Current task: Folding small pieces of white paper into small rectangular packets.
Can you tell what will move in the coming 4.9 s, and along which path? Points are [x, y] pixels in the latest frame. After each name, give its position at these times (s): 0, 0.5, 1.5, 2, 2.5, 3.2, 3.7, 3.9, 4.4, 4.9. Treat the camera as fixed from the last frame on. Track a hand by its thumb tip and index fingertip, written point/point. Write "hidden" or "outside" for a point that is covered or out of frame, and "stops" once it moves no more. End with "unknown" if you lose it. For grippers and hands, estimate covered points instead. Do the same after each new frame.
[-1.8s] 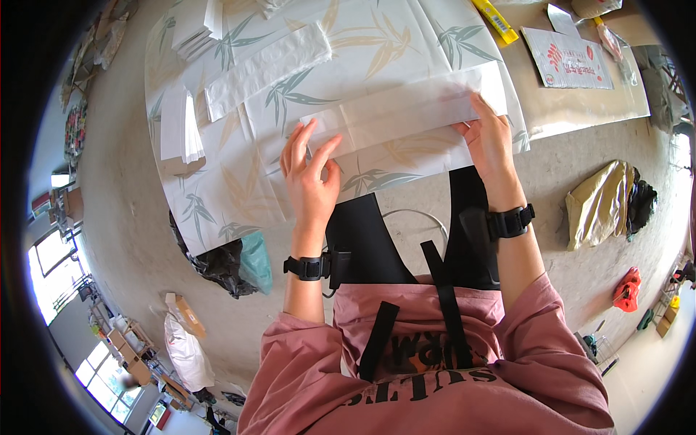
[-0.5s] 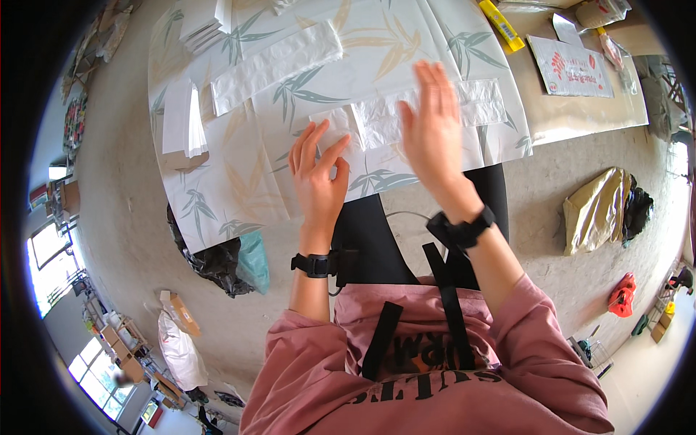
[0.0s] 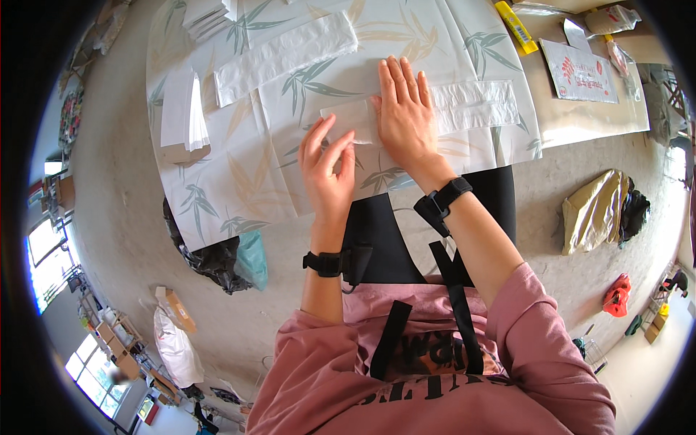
long white paper strip: [419, 112] [409, 117] [432, 110] [428, 110] [429, 111] [423, 114] [398, 116] [404, 115] [433, 105] [430, 113]
left hand: [346, 144]/[352, 134] [295, 144]/[274, 141] [372, 118]/[356, 125] [371, 119]/[360, 124] [369, 118]/[358, 123] [295, 136]/[271, 144] [297, 150]/[283, 161] [298, 142]/[291, 149] [401, 129]/[389, 123] [364, 125]/[345, 118]
right hand: [377, 98]/[387, 65] [377, 94]/[390, 62] [451, 128]/[459, 112] unknown

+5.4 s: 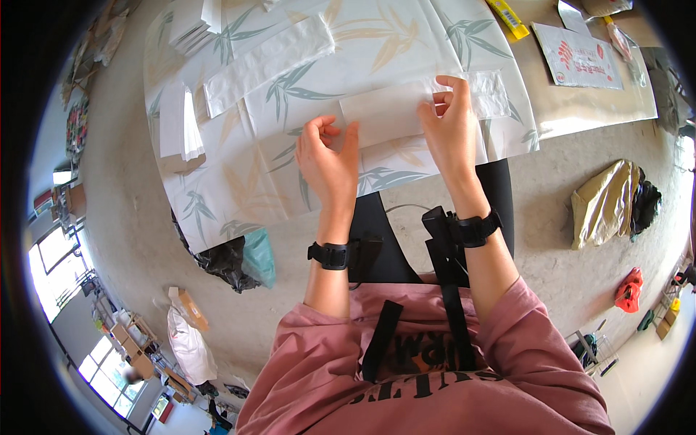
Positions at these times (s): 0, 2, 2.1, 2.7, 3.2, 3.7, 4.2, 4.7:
long white paper strip: [415, 108] [423, 108] [421, 108] [423, 107] [424, 110] [423, 109] [424, 113] [453, 121]
left hand: [355, 126]/[335, 122] [375, 114]/[372, 90] [378, 111]/[378, 87] [325, 116]/[309, 92] [398, 142]/[355, 99] [397, 138]/[347, 99] [392, 137]/[336, 101] [395, 155]/[355, 112]
right hand: [424, 106]/[442, 84] [434, 84]/[413, 71] [441, 84]/[412, 73] [436, 88]/[411, 75] [436, 87]/[410, 75] [435, 85]/[410, 73] [479, 93]/[443, 75] [525, 201]/[505, 192]

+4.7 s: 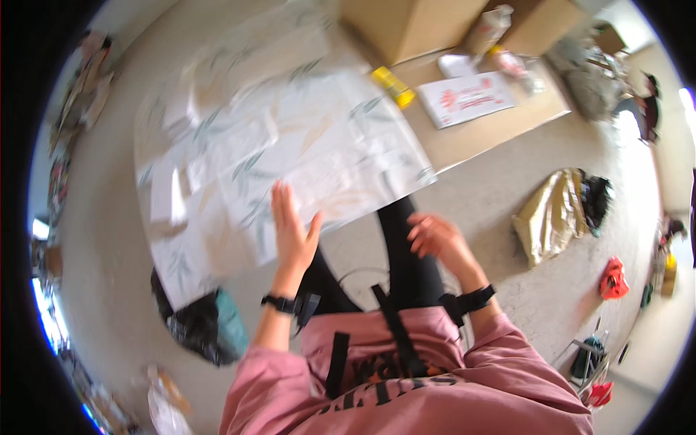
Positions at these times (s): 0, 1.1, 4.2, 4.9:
left hand: [319, 214]/[286, 186] [335, 263]/[324, 257] unknown
right hand: [427, 221]/[412, 221] [373, 241]/[377, 258] [403, 240]/[406, 255] [406, 244]/[409, 259]

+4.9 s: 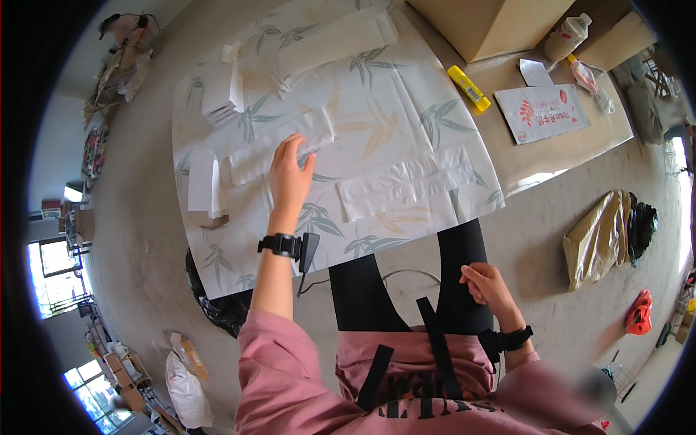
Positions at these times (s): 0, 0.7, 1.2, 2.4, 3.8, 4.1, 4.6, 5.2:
long white paper strip: [277, 146] [276, 147] [279, 148] [279, 146] [324, 242] [318, 239] [308, 239] [306, 243]
left hand: [311, 155]/[303, 141] [314, 142]/[314, 136] [317, 138]/[317, 138] [294, 130]/[293, 129] [363, 255]/[358, 235] [367, 259]/[361, 241] [354, 256]/[349, 246] [350, 253]/[345, 246]

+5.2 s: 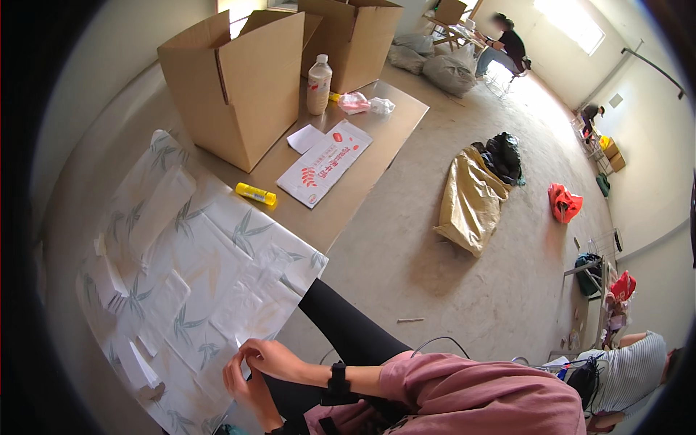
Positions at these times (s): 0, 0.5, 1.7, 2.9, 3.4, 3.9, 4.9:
long white paper strip: [217, 370] [231, 359] [230, 356] [228, 357] [227, 357] [228, 356] [243, 346]
left hand: [248, 360]/[240, 357] [262, 345]/[254, 342] [256, 347]/[252, 342] [254, 349]/[237, 338] [256, 348]/[240, 338] unknown
right hand: [251, 358]/[244, 350] [268, 341]/[258, 335] [262, 339]/[254, 326] [258, 345]/[253, 331] [262, 341]/[256, 329] stops

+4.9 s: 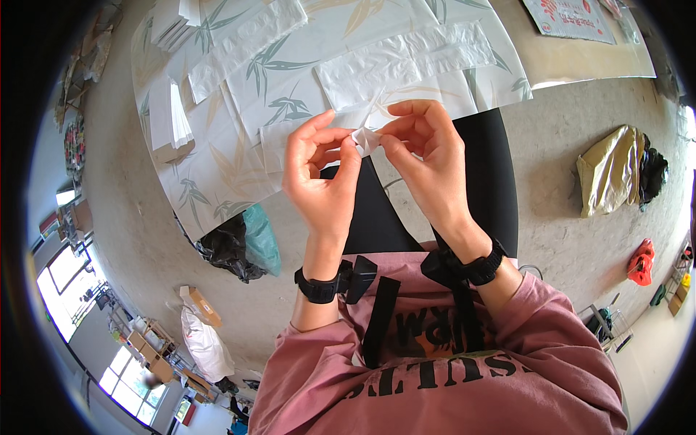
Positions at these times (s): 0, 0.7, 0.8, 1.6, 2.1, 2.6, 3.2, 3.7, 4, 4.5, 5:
long white paper strip: [353, 133] [356, 130] [360, 134] [354, 136] [345, 131] [340, 84] [340, 87] [341, 85] [341, 85] [340, 86] [328, 95]
left hand: [349, 140]/[329, 114] [318, 138]/[302, 121] [301, 140]/[293, 127] [298, 160]/[278, 170] [273, 151]/[265, 147] [268, 109]/[262, 108] [267, 115]/[261, 113] [269, 113]/[264, 115] [270, 113]/[264, 114] [264, 118]/[261, 121] [239, 141]/[232, 144]
right hand: [388, 140]/[396, 114] [405, 131]/[411, 110] [421, 125]/[424, 111] [439, 123]/[448, 108] [429, 122]/[439, 103] [414, 76]/[422, 69] [415, 78]/[424, 67] [418, 78]/[427, 63] [416, 80]/[429, 64] [388, 79]/[392, 52] [388, 79]/[393, 53]

